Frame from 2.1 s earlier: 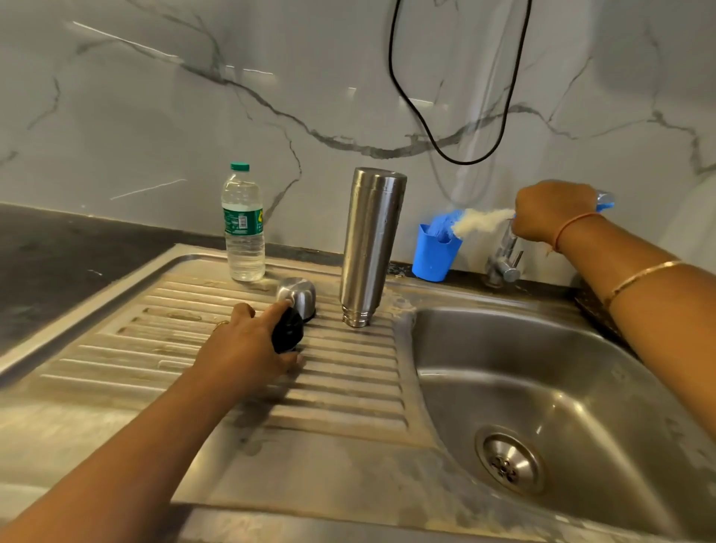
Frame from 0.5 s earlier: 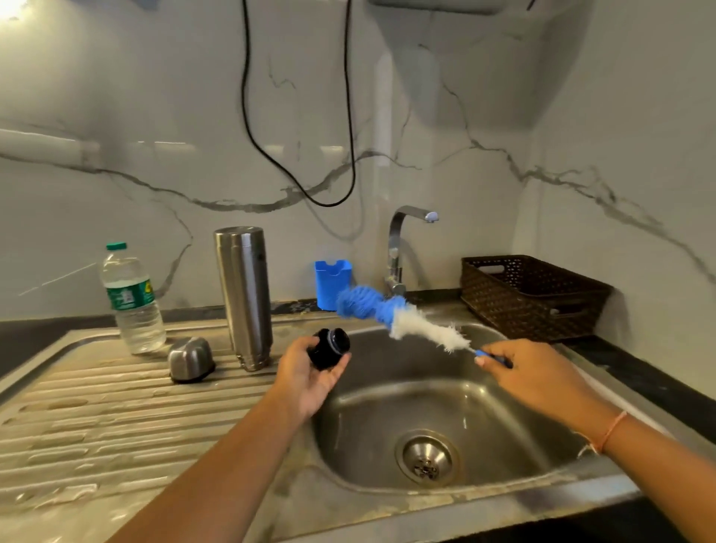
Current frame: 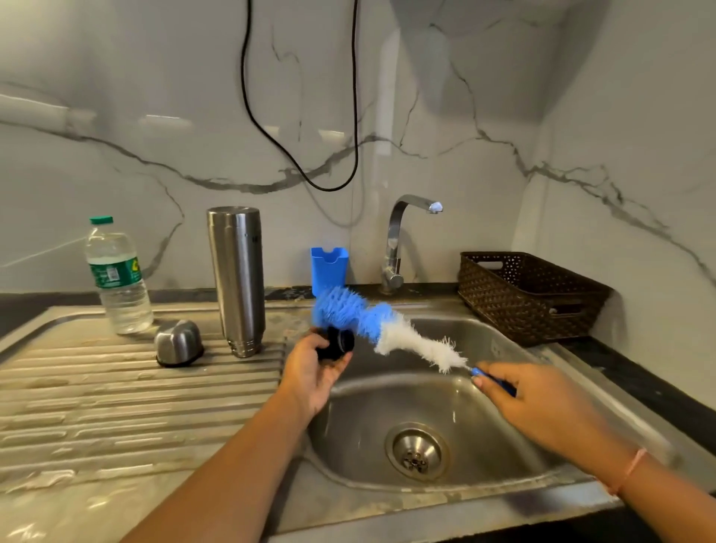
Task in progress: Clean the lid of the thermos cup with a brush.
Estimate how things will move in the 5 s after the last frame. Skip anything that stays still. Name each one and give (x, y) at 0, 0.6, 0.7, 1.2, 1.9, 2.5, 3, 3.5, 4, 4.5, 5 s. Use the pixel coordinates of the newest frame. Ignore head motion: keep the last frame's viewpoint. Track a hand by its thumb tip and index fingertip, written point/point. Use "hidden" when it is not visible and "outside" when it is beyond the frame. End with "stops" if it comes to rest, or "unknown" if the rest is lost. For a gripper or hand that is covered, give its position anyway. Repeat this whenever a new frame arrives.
blue and white bottle brush: (421, 344) (422, 350) (427, 353) (411, 348) (416, 383) (398, 369) (381, 376) (380, 372) (391, 361) (392, 348) (381, 358)
black thermos stopper lid: (336, 343) (339, 345) (340, 339) (335, 336) (355, 345) (338, 342) (325, 342) (328, 336) (339, 338) (351, 338) (336, 334)
left hand: (332, 342)/(330, 326) (354, 339)/(341, 327) (350, 334)/(340, 326) (337, 326)/(339, 325) (355, 335)/(354, 346) (336, 332)/(335, 342) (328, 329)/(332, 335) (336, 323)/(344, 326) (346, 325)/(351, 335) (357, 328)/(360, 339) (342, 323)/(345, 333)
right hand: (473, 371)/(463, 355) (468, 379)/(471, 398) (471, 385)/(479, 415) (455, 383)/(463, 403) (445, 412)/(470, 439) (432, 404)/(457, 431) (417, 416)/(433, 450) (410, 413)/(418, 446) (416, 399)/(429, 433) (415, 384)/(427, 416) (406, 397)/(419, 427)

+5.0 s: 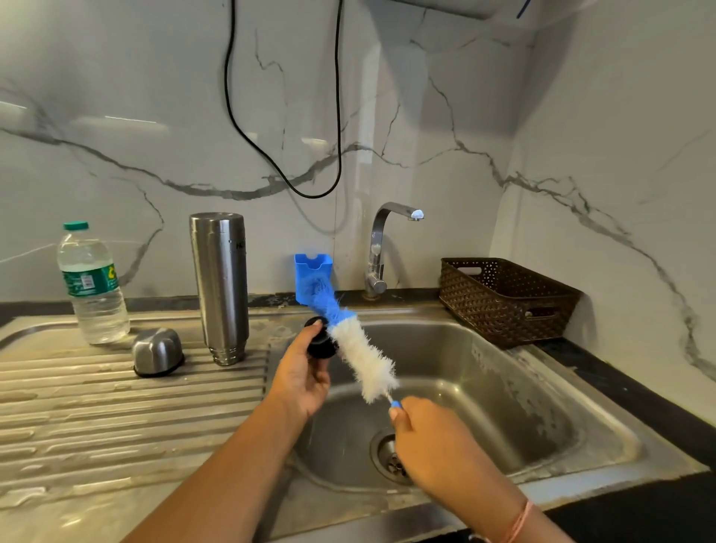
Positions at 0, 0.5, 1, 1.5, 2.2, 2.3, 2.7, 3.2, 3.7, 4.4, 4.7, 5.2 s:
blue and white bottle brush: (366, 362) (358, 375) (348, 377) (348, 369) (355, 358) (333, 389) (339, 374) (335, 384) (345, 356) (328, 377) (355, 344) (346, 361)
black thermos stopper lid: (321, 339) (310, 340) (304, 346) (313, 351) (317, 343) (313, 335) (292, 345) (299, 346) (307, 347) (297, 373) (317, 346) (301, 348)
left hand: (327, 328)/(330, 338) (318, 326)/(323, 340) (308, 321)/(324, 330) (309, 325)/(330, 336) (315, 326)/(324, 328) (294, 330)/(311, 326) (295, 324)/(311, 322) (294, 326)/(312, 325) (304, 324)/(317, 325) (291, 328)/(311, 331) (304, 328)/(320, 333) (297, 334)/(311, 329)
right hand: (390, 399)/(403, 428) (380, 413)/(388, 437) (373, 417)/(382, 447) (375, 410)/(376, 418) (383, 401)/(383, 408) (367, 428)/(372, 440) (369, 414)/(372, 428) (368, 426)/(370, 423) (380, 401)/(382, 401) (366, 422)/(368, 417) (393, 388)/(391, 383) (387, 413)/(384, 398)

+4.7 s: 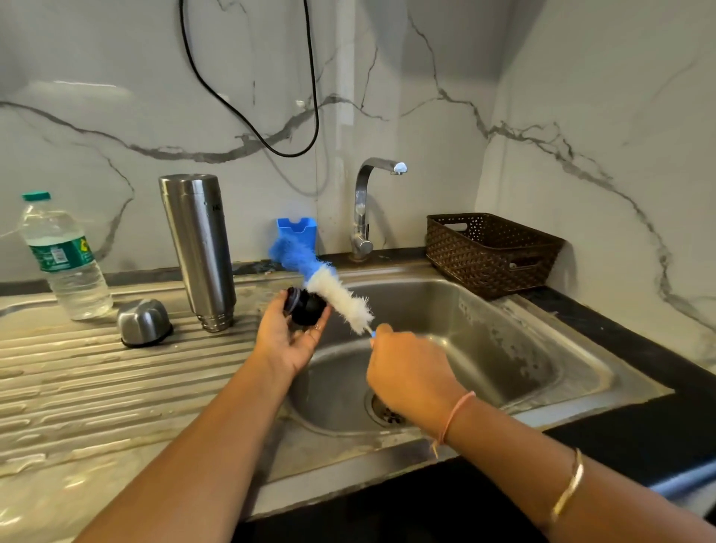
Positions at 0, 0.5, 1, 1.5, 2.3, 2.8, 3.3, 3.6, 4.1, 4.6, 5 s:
blue and white bottle brush: (342, 300) (334, 317) (321, 313) (317, 298) (331, 288) (341, 299) (339, 275) (331, 279) (314, 288) (335, 247) (346, 259)
black thermos stopper lid: (305, 307) (290, 310) (294, 316) (296, 312) (308, 309) (297, 300) (298, 292) (285, 284) (289, 299) (310, 286) (315, 296)
left hand: (291, 289)/(308, 294) (284, 295)/(299, 290) (262, 283)/(294, 284) (274, 280)/(295, 278) (289, 280)/(307, 280) (279, 278)/(295, 278) (298, 273)/(308, 282) (274, 267)/(285, 270) (287, 280)/(299, 274) (298, 277)/(316, 267) (315, 277)/(325, 279)
right hand: (382, 340)/(380, 335) (377, 363)/(374, 350) (371, 362)/(363, 316) (364, 326)/(363, 323) (372, 312)/(375, 319) (379, 325)/(383, 334) (364, 309)/(370, 321) (352, 314)/(360, 328) (346, 319)/(361, 332) (347, 295)/(345, 301) (354, 302)/(353, 309)

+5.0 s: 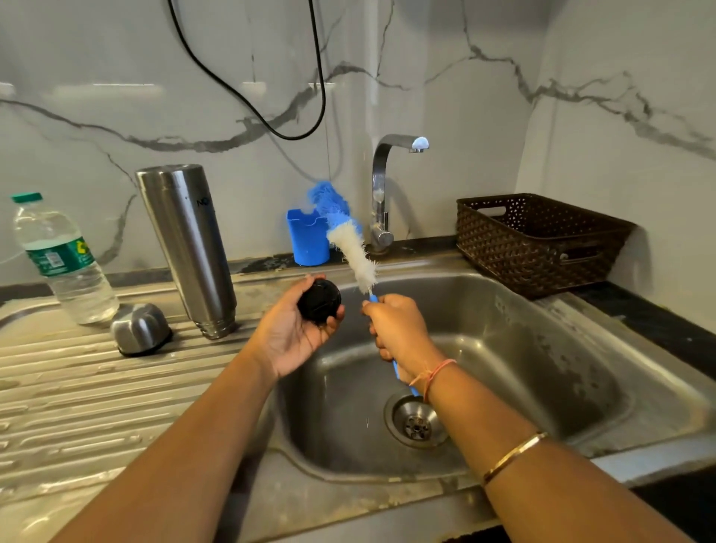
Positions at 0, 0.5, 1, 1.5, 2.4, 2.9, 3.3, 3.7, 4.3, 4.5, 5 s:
blue and white bottle brush: (356, 256) (358, 255) (362, 254) (354, 273) (393, 261) (357, 263) (330, 286) (353, 285) (352, 285) (350, 289) (386, 276)
black thermos stopper lid: (319, 301) (311, 309) (331, 318) (359, 331) (386, 314) (301, 292) (283, 293) (315, 295) (321, 298) (315, 301) (327, 298)
left hand: (318, 279)/(331, 281) (319, 309)/(310, 285) (341, 335)/(333, 294) (354, 357)/(370, 307) (391, 342)/(389, 298) (324, 293)/(291, 282) (309, 294)/(280, 282) (332, 293)/(320, 287) (343, 300)/(325, 285) (336, 301)/(316, 286) (347, 318)/(329, 279)
right hand: (366, 307)/(364, 315) (368, 308)/(367, 315) (370, 309)/(371, 313) (355, 288)/(371, 322) (393, 296)/(380, 307) (385, 302)/(385, 320) (365, 317)/(365, 333) (380, 315)/(380, 311) (381, 310)/(385, 304) (381, 315)/(383, 308) (411, 305)/(410, 303)

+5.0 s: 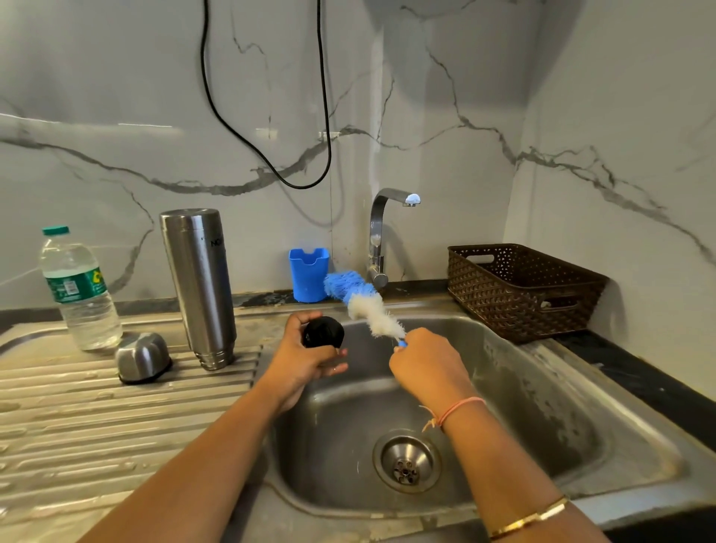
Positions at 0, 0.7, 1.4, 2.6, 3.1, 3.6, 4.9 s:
blue and white bottle brush: (378, 317) (375, 323) (375, 324) (391, 318) (385, 330) (384, 335) (337, 237)
black thermos stopper lid: (322, 335) (320, 346) (314, 332) (343, 340) (223, 357) (191, 374) (201, 377)
left hand: (340, 354)/(325, 317) (330, 336)/(325, 322) (335, 326)/(320, 308) (359, 342)/(333, 329) (245, 353)/(226, 325) (208, 378)/(185, 353) (160, 363)/(145, 325)
right hand: (400, 345)/(400, 343) (398, 350)/(398, 349) (398, 351)/(398, 351) (413, 345)/(414, 346) (409, 360)/(410, 362) (409, 364)/(409, 371) (368, 246)/(371, 244)

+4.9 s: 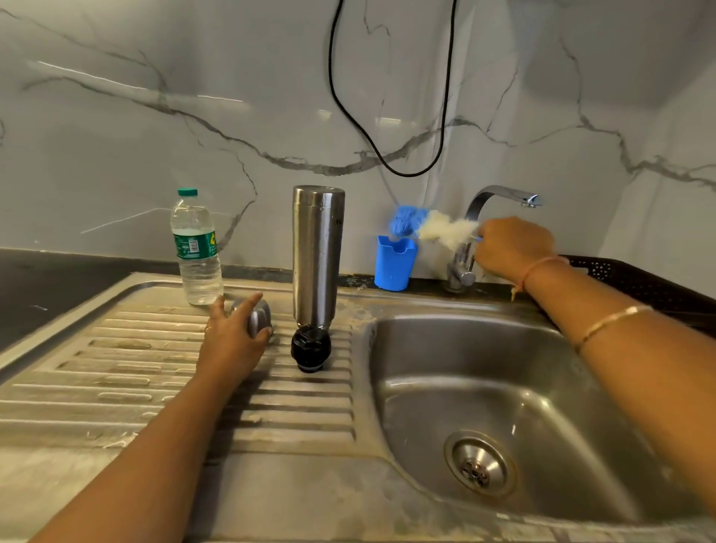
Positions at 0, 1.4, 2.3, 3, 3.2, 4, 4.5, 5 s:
blue and white bottle brush: (450, 231) (475, 252) (508, 302) (481, 313) (484, 321) (487, 304) (477, 305) (470, 320)
steel thermos cup cap: (256, 317) (214, 325) (401, 307) (399, 274) (404, 268) (398, 275) (396, 277) (385, 274)
left hand: (269, 328)/(256, 291) (239, 327)/(189, 319) (396, 284)/(411, 301) (406, 258)/(398, 267) (414, 252)/(404, 258) (405, 253)/(398, 269) (402, 255)/(397, 275) (404, 242)/(401, 261)
right hand: (485, 243)/(484, 242) (505, 272)/(508, 275) (555, 338)/(549, 339) (534, 342)/(537, 359) (519, 345)/(518, 368) (548, 329)/(545, 342) (538, 339)/(540, 346) (511, 352)/(531, 372)

